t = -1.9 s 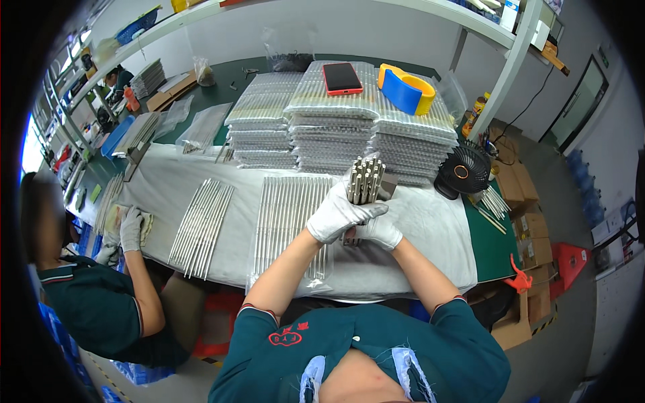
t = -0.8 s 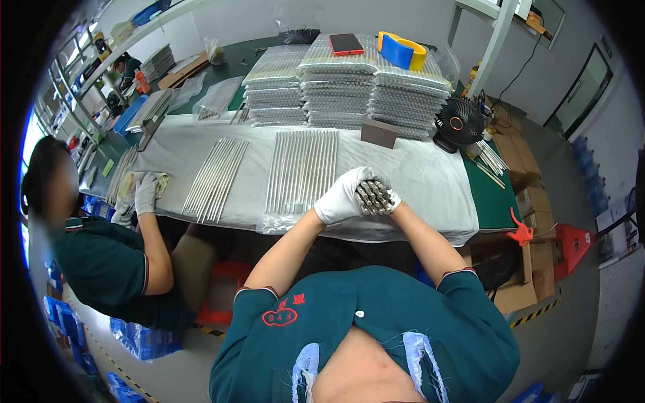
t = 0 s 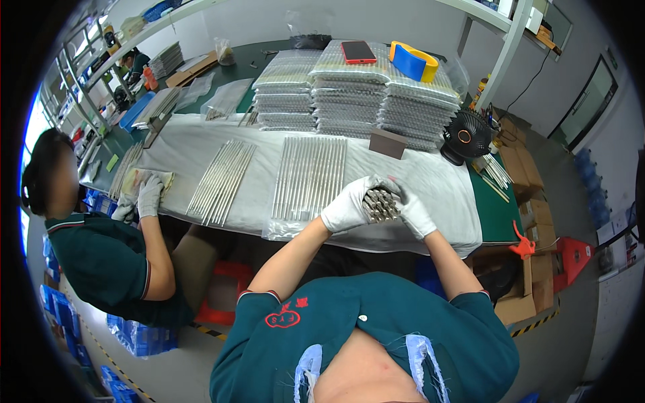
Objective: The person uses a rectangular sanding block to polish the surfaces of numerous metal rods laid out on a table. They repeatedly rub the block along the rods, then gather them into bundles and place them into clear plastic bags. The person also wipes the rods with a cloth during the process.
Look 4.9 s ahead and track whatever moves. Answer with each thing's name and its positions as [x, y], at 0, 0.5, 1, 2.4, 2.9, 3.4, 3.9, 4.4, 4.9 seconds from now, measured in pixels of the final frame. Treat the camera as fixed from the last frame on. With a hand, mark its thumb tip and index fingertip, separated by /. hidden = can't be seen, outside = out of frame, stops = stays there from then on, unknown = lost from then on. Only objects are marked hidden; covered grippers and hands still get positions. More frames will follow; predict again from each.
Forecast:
bundle of metal rods: [380, 204] [385, 224] [382, 157] [387, 233] [390, 186] [380, 163] [382, 166] [425, 202] [425, 201]
left hand: [389, 217]/[392, 193] [394, 244]/[407, 231] [399, 159]/[385, 123] [391, 256]/[400, 225] [401, 206]/[403, 185] [402, 169]/[399, 151] [398, 155]/[387, 146] [289, 236]/[295, 202] [355, 215]/[352, 211]
right hand: [386, 198]/[385, 185] [383, 194]/[364, 201] [362, 173]/[365, 146] [372, 225]/[367, 218] [363, 207]/[357, 186] [358, 198]/[360, 169] [367, 186]/[366, 177] [431, 198]/[419, 191] [433, 195]/[420, 189]

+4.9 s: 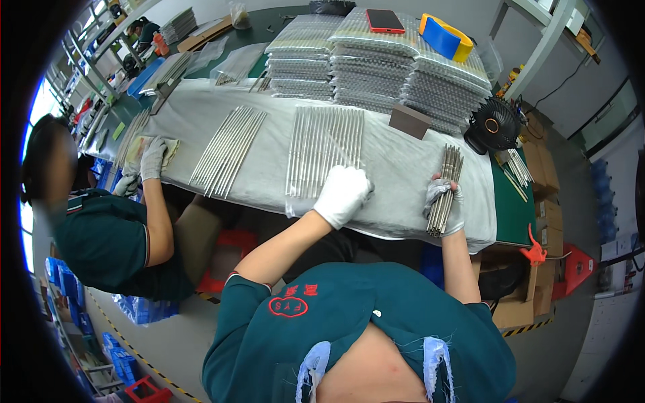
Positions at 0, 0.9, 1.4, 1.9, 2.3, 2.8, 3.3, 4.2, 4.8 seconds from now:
bundle of metal rods: [444, 189] [387, 223] [337, 160] [342, 160] [337, 158] [333, 165] [334, 163] [332, 164] [337, 170]
clear plastic bag: [326, 159] [333, 159] [333, 157] [342, 168] [338, 163] [334, 170] [333, 169] [331, 169] [337, 175]
left hand: [369, 195]/[366, 191] [357, 196]/[360, 183] [374, 197]/[382, 187] [377, 232]/[383, 215] [381, 198]/[373, 171] [339, 206]/[335, 176] [358, 202]/[355, 170] [359, 226]/[360, 182] [368, 215]/[371, 181]
right hand: [453, 184]/[440, 175] [389, 237]/[370, 231] [348, 143]/[329, 145] [389, 212]/[393, 192] [385, 196]/[393, 186] [347, 255]/[349, 261] [334, 261]/[331, 263] [367, 218]/[345, 240] [366, 222]/[366, 250]

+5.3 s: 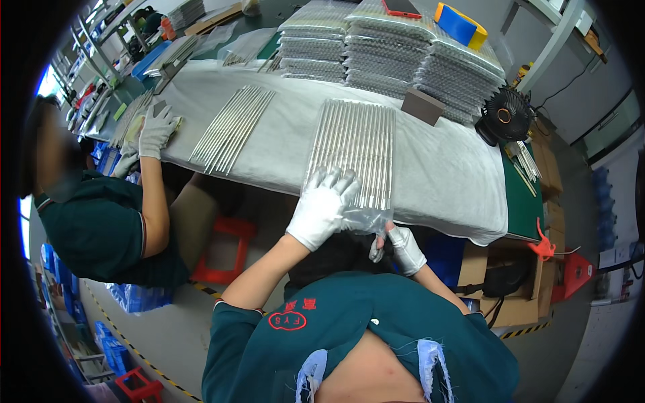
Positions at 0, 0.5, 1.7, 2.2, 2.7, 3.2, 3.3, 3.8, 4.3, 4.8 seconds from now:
left hand: [359, 212]/[358, 178] [370, 206]/[362, 165] [313, 190]/[317, 207] [317, 206]/[325, 214] [341, 214]/[345, 230] [340, 219]/[345, 227] [339, 219]/[345, 227] [340, 219]/[344, 228] [340, 219]/[346, 223] [339, 221]/[342, 223]
right hand: [387, 218]/[380, 245] [390, 210]/[387, 238] [388, 214]/[370, 229] [390, 217]/[402, 183] [396, 211]/[395, 175] [387, 209]/[384, 172] [386, 210]/[384, 172] [379, 208]/[376, 174] [372, 207]/[365, 174] [367, 205]/[356, 173]

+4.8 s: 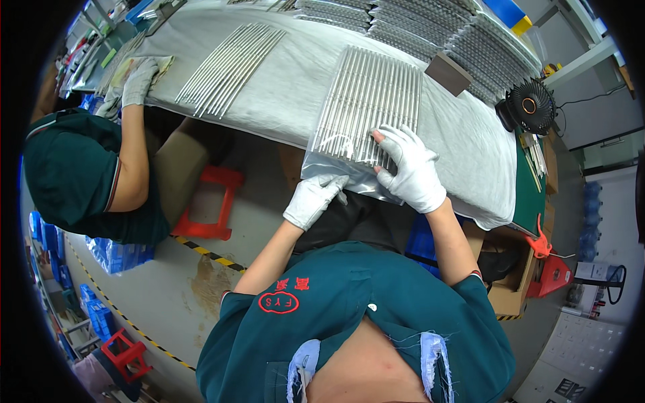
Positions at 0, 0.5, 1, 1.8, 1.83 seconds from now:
left hand: [344, 181]/[346, 183] [311, 164]/[310, 164] stops
right hand: [380, 168]/[375, 131] [371, 165]/[367, 129] [365, 163]/[358, 126] [351, 158]/[340, 120] [350, 157]/[339, 120]

